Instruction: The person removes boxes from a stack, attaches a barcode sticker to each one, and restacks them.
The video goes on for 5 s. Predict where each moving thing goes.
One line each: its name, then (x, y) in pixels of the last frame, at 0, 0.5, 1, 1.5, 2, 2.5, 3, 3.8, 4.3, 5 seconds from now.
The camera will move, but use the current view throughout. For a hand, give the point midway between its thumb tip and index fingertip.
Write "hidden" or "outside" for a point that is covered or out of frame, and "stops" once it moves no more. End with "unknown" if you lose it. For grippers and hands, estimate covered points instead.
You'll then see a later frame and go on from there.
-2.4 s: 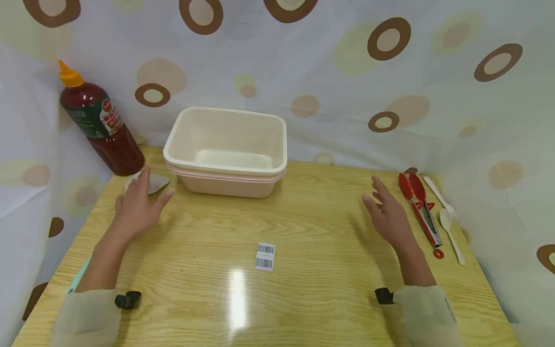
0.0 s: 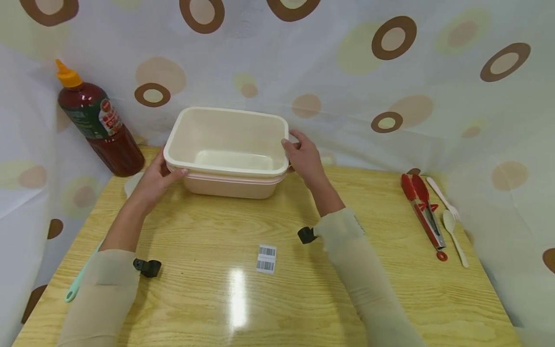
cream plastic box: (227, 145) (227, 145) (227, 145) (227, 145) (228, 141) (227, 134) (231, 117) (285, 111) (327, 127) (373, 138)
right hand: (292, 136) (291, 133) (292, 133) (293, 132) (293, 130) (296, 119) (308, 102) (359, 95) (395, 112) (437, 131)

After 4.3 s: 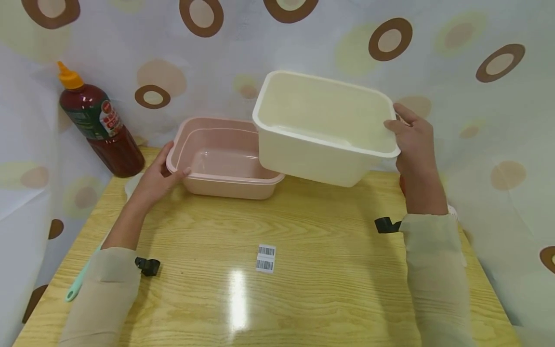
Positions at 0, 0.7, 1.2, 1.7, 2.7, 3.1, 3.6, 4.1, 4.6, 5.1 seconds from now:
cream plastic box: (324, 127) (370, 139) (371, 156) (356, 168) (353, 167) stops
right hand: (392, 113) (434, 131) (431, 145) (413, 153) (402, 164) (401, 177) (391, 184) (393, 177) stops

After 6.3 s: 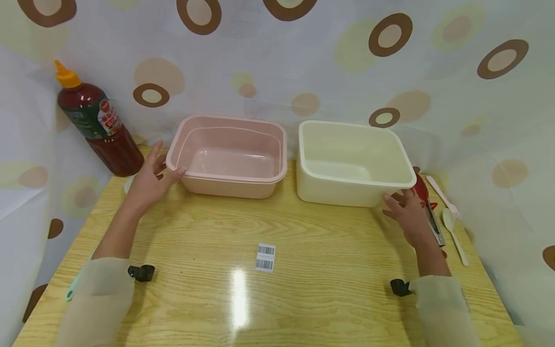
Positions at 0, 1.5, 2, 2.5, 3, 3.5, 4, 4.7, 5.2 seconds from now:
barcode sticker: (265, 264) (265, 264) (265, 264) (264, 266) (263, 268) (266, 260) (270, 254) (278, 227) (277, 222)
white sticker backing sheet with barcode: (265, 256) (265, 256) (265, 256) (264, 258) (263, 260) (266, 253) (270, 250) (278, 224) (277, 223)
left hand: (183, 154) (263, 226) (271, 248) (270, 245) unknown
right hand: (390, 186) (306, 231) (286, 248) (278, 256) (275, 252) (274, 250) (277, 249) (282, 225) (284, 218)

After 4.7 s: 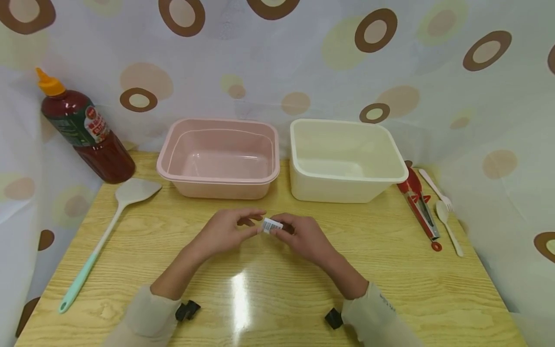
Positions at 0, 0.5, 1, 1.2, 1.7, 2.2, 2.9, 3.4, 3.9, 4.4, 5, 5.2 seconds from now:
barcode sticker: (272, 227) (272, 222) (272, 218) (272, 216) (272, 215) (271, 217) (272, 219) stops
white sticker backing sheet with barcode: (272, 225) (272, 223) (272, 220) (272, 219) (272, 219) (271, 221) (272, 223) (272, 226) (270, 229) (270, 233) stops
right hand: (277, 225) (278, 218) (280, 211) (281, 211) (280, 211) (280, 212) (280, 212) (280, 213) stops

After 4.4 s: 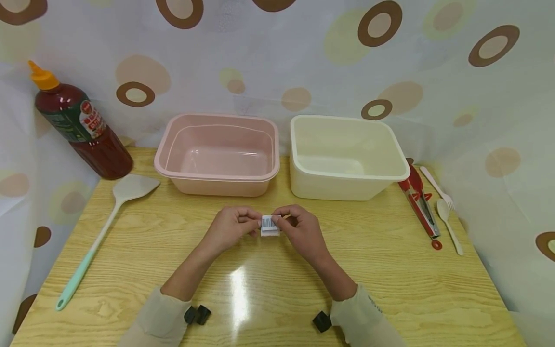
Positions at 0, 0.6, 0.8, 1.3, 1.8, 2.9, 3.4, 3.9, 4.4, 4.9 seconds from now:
barcode sticker: (270, 223) (270, 222) (271, 221) (271, 220) (274, 216) (276, 216) (270, 216) (260, 214) (247, 206) (230, 200)
white sticker backing sheet with barcode: (270, 231) (268, 233) (268, 234) (268, 235) (268, 234) (260, 258) stops
left hand: (269, 220) (269, 225) (269, 226) (269, 228) (268, 228) (266, 232) (269, 218) (261, 212) (248, 204) (231, 198)
right hand: (280, 215) (281, 215) (282, 215) (282, 214) (286, 212) (287, 212) (281, 211) (273, 207) (262, 203) (247, 199)

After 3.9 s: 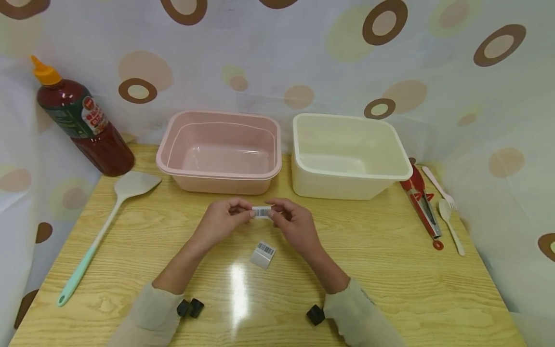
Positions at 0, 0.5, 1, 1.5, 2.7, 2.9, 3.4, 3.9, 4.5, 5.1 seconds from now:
barcode sticker: (262, 212) (248, 204) (231, 199) (225, 195) (219, 190) stops
left hand: (262, 211) (250, 202) (233, 196) (226, 194) (221, 187) (220, 185) stops
right hand: (275, 206) (264, 202) (248, 197) (243, 196) (236, 191) stops

